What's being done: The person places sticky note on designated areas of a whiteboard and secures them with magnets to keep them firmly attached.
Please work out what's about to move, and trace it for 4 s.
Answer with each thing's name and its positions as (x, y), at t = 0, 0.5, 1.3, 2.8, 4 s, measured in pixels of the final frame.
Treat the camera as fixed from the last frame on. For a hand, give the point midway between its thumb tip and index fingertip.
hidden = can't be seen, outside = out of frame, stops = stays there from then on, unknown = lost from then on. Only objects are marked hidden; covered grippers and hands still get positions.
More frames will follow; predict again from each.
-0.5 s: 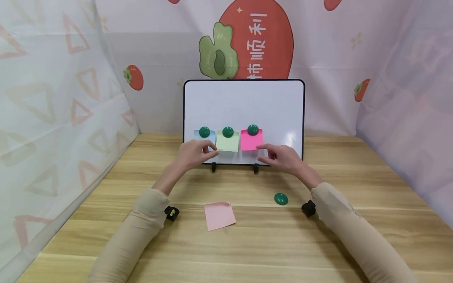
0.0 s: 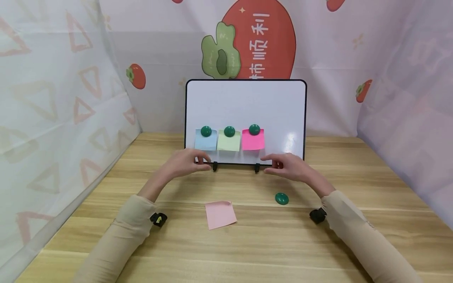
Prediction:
light pink sticky note: (221, 215) (221, 215) (221, 215) (226, 200) (262, 155)
round green magnet: (282, 199) (282, 199) (282, 199) (283, 200) (285, 189)
left hand: (209, 166) (205, 187) (209, 206) (218, 187) (253, 146)
right hand: (264, 167) (269, 183) (281, 200) (283, 202) (285, 191)

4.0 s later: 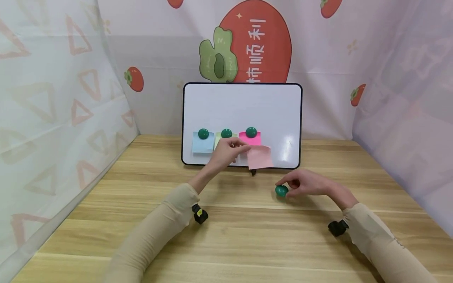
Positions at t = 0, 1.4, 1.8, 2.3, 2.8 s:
light pink sticky note: (259, 157) (274, 143) stops
round green magnet: (282, 191) (281, 146) (281, 142) (274, 134) (274, 134)
left hand: (250, 148) (268, 134) stops
right hand: (282, 192) (283, 149) (282, 144) (276, 135) (275, 134)

